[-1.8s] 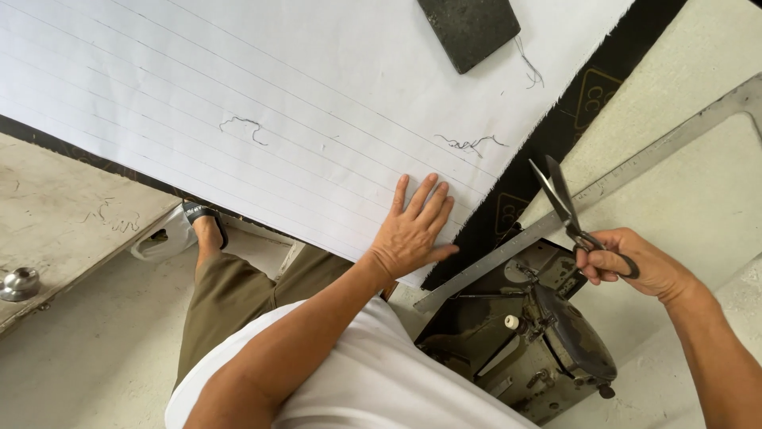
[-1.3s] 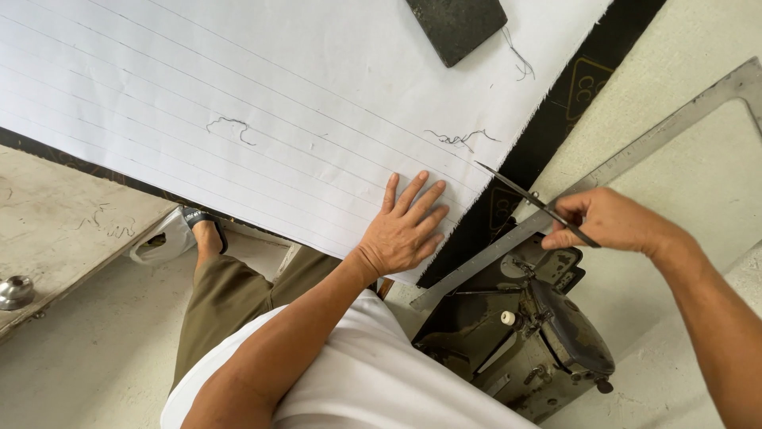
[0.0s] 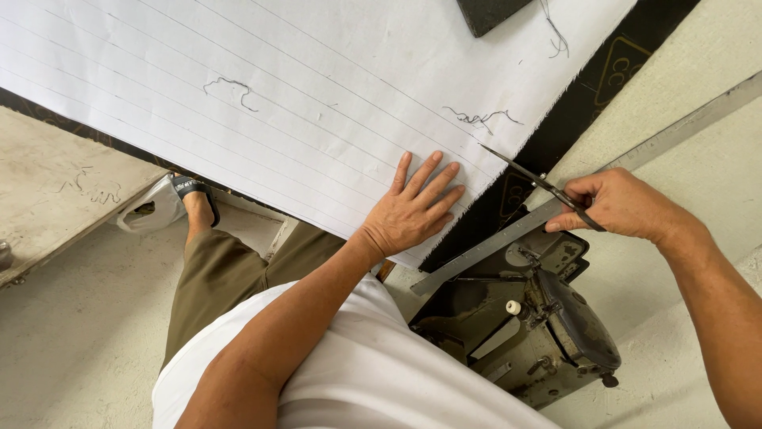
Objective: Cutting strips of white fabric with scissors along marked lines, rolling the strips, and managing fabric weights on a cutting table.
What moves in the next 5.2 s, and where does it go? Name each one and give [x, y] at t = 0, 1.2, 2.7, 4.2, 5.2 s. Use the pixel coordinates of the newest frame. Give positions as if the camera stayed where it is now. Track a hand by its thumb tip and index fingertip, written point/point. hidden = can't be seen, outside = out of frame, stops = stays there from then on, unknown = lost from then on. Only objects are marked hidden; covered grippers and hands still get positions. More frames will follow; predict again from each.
metal tailor's scissors: [544, 185] [527, 176] [502, 160] [468, 139] [448, 129]
left hand: [453, 211]/[462, 187] [455, 216]/[460, 186] [454, 216]/[460, 186] [452, 220]/[461, 188] [474, 184]/[480, 136]
right hand: [547, 230]/[599, 210] [527, 221]/[577, 214] [498, 204]/[534, 205] [465, 185]/[514, 179] [449, 181]/[492, 180]

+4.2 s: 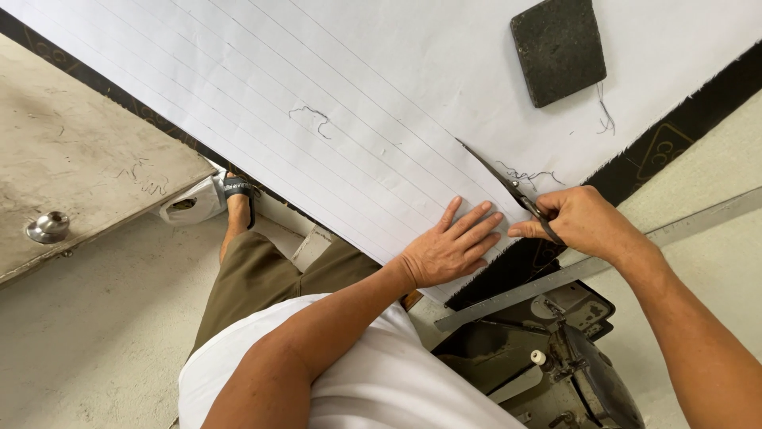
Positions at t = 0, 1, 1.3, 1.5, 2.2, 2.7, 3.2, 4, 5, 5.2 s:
metal tailor's scissors: [516, 191] [499, 179] [494, 173] [487, 166] [469, 153] [454, 140] [439, 126] [418, 110] [388, 87] [388, 87]
left hand: [486, 261]/[500, 232] [514, 231]/[526, 189] [513, 232]/[524, 189] [511, 235]/[521, 192] [511, 236]/[520, 196] [512, 234]/[519, 196] [511, 235]/[523, 193] [480, 207]/[490, 176] [469, 198]/[483, 161] [468, 198]/[482, 160]
right hand: [508, 231]/[555, 233] [494, 225]/[534, 231] [488, 221]/[531, 226] [484, 211]/[520, 218] [470, 199]/[502, 206] [456, 184]/[495, 192] [442, 172]/[481, 178] [427, 159]/[458, 163] [386, 133]/[423, 139] [389, 133]/[424, 139]

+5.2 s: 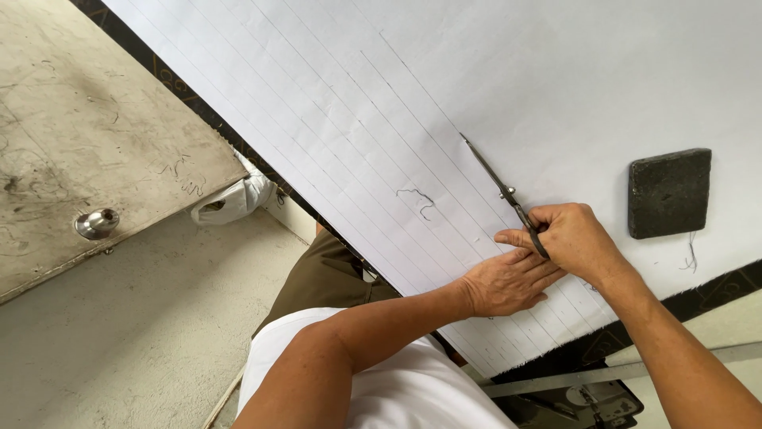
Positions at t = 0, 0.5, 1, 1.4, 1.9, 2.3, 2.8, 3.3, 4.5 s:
metal tailor's scissors: [507, 194] [493, 177] [485, 164] [471, 149] [462, 138] [453, 128] [440, 110] [421, 83] [402, 58]
left hand: [548, 298]/[570, 269] [547, 296]/[572, 266] [544, 297]/[571, 266] [514, 252]/[532, 225] [511, 253]/[533, 224] [509, 252]/[533, 223] [508, 251]/[533, 220] [506, 250]/[535, 219] [468, 187]/[486, 157]
right hand: [501, 237]/[532, 249] [487, 220]/[520, 230] [480, 205]/[512, 218] [466, 193]/[501, 206] [453, 185]/[489, 194] [448, 172]/[482, 182] [436, 155]/[469, 165] [413, 135]/[470, 128] [393, 109]/[429, 117]

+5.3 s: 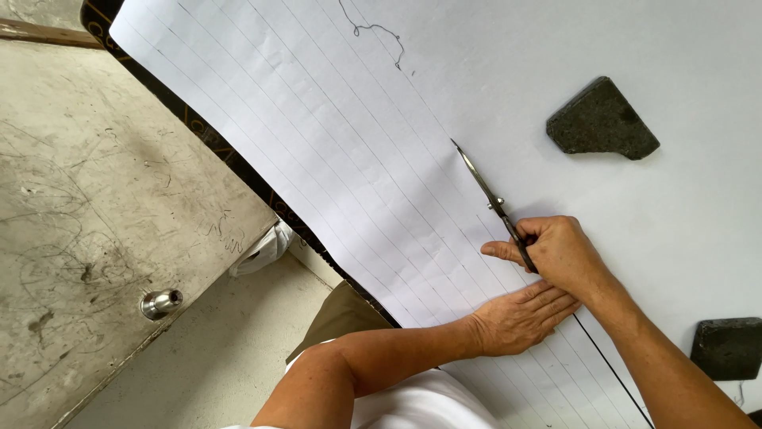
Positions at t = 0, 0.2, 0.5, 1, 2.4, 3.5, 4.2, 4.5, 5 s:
metal tailor's scissors: [495, 204] [488, 193] [483, 184] [469, 166] [431, 111] [404, 82] [388, 60] [373, 42] [359, 27]
left hand: [552, 330]/[579, 304] [553, 329]/[580, 304] [551, 329]/[580, 303] [548, 327]/[578, 302] [543, 320]/[578, 301] [506, 246]/[528, 211] stops
right hand: [485, 250]/[530, 261] [477, 240]/[520, 252] [471, 231]/[526, 238] [456, 214]/[512, 222] [420, 160]/[476, 168] [394, 132]/[450, 138] [376, 113]/[429, 119] [365, 97]/[416, 102] [352, 82]/[402, 91]

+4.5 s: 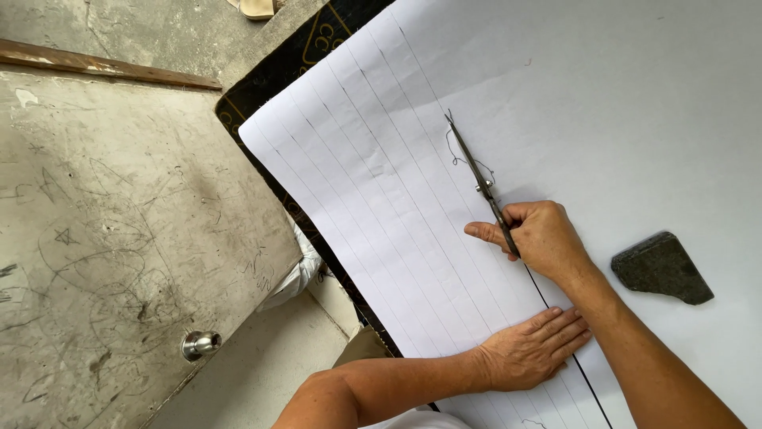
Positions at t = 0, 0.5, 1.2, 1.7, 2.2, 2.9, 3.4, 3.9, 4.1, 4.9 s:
metal tailor's scissors: [485, 187] [476, 175] [469, 164] [463, 151] [454, 133] [438, 103] [429, 88] [435, 90] [479, 125] [550, 423]
irregular dark stone weight: [661, 268] [661, 268] [661, 268] [661, 268] [661, 268] [661, 268] [661, 268] [661, 268] [661, 268] [685, 293]
left hand: [566, 362]/[591, 332] [566, 360]/[590, 332] [566, 361]/[589, 332] [565, 360]/[589, 332] [563, 360]/[590, 332] [563, 373]/[590, 334] [561, 373]/[589, 336] [566, 356]/[591, 333] [561, 374]/[574, 373] [652, 340]/[725, 306]
right hand: [467, 229]/[519, 247] [460, 216]/[507, 236] [452, 204]/[497, 225] [445, 190]/[493, 210] [434, 172]/[482, 192] [417, 141]/[464, 161] [406, 128]/[455, 147] [402, 129]/[447, 149] [445, 182]/[500, 209] outside

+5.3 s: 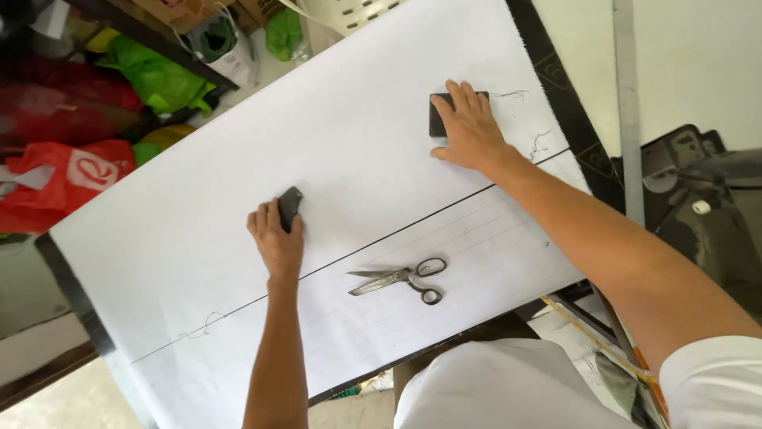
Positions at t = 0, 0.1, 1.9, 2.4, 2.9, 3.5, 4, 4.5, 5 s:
square dark stone weight: [457, 114] [460, 113] [535, 212] [535, 212] [535, 212] [535, 212] [535, 212] [535, 212] hidden
irregular dark stone weight: [288, 209] [342, 218] [474, 261] hidden hidden hidden hidden hidden hidden
large white fabric sheet: [321, 179] [321, 179] hidden [146, 164] [357, 170] [367, 184] [327, 136] [348, 135] [412, 193]
left hand: [299, 219]/[277, 200] [351, 229]/[335, 209] unknown

